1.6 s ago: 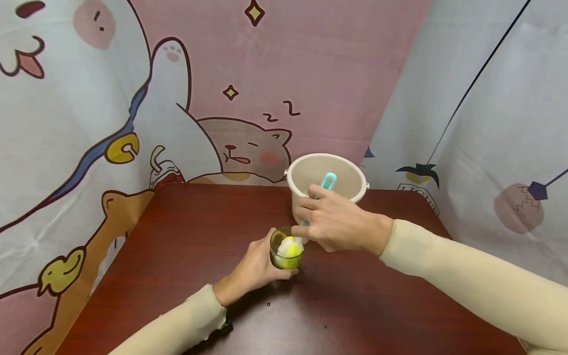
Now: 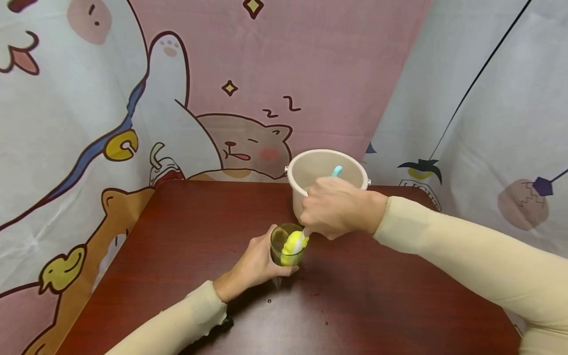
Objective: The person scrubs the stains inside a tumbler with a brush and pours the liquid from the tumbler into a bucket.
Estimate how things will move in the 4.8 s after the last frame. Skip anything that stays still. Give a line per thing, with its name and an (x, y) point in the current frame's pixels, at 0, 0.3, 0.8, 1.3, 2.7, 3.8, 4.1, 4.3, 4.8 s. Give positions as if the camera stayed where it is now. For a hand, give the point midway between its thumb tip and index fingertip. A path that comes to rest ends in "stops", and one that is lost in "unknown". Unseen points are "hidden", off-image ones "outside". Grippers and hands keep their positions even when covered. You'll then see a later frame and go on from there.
yellow sponge brush with teal handle: (310, 222) (311, 223) (300, 218) (307, 223) (311, 220) (321, 214) (332, 212) (336, 215) (343, 228)
right hand: (322, 228) (318, 231) (313, 220) (319, 228) (316, 227) (327, 219) (340, 218) (341, 218) (349, 233)

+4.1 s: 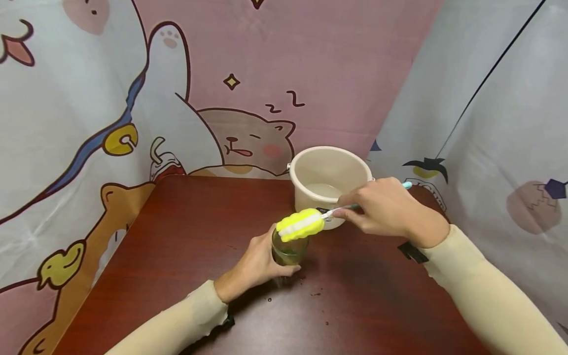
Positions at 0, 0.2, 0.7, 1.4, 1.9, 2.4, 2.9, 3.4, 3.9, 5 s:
yellow sponge brush with teal handle: (335, 212) (340, 215) (347, 228) (368, 236) (365, 244) (363, 250) stops
right hand: (344, 218) (345, 219) (353, 233) (374, 242) (370, 247) (366, 251) (364, 253) (364, 255) (366, 247) (382, 200)

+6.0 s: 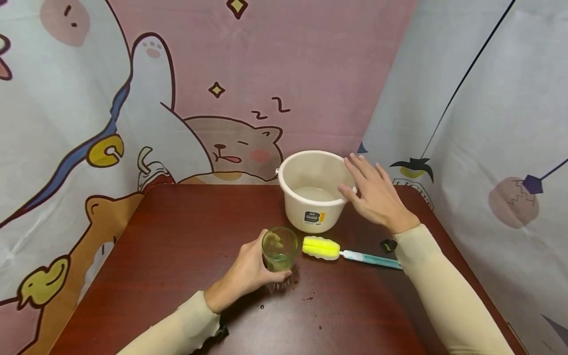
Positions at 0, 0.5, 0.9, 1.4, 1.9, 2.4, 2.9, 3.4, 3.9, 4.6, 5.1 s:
green glass tumbler: (280, 253) (279, 254) (279, 254) (280, 254) (280, 253) (279, 246) (269, 217) (267, 190) (271, 171) (278, 163) (279, 160)
left hand: (290, 257) (290, 258) (290, 258) (291, 257) (292, 256) (292, 248) (280, 218) (276, 191) (281, 175) (286, 165) (289, 161)

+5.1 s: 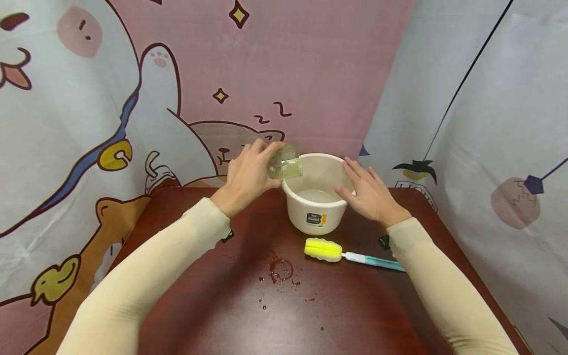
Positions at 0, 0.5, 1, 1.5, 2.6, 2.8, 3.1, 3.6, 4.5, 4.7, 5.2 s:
green glass tumbler: (280, 163) (282, 162) (283, 163) (285, 164) (294, 167) (294, 168) (294, 168) (292, 166) (283, 171) (277, 173) (259, 186)
left hand: (290, 163) (294, 164) (296, 163) (297, 163) (300, 159) (300, 159) (300, 159) (298, 161) (288, 171) (283, 175) (268, 186)

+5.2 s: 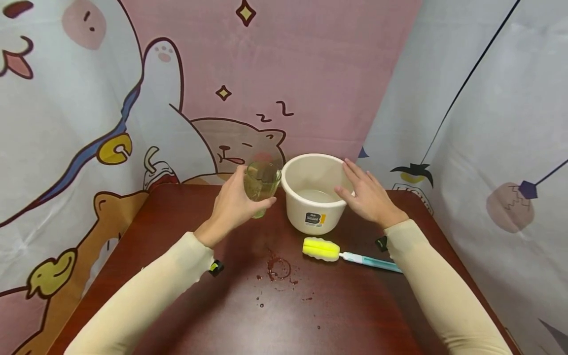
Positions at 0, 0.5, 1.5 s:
green glass tumbler: (261, 184) (254, 206) (257, 226)
left hand: (270, 184) (264, 203) (267, 226)

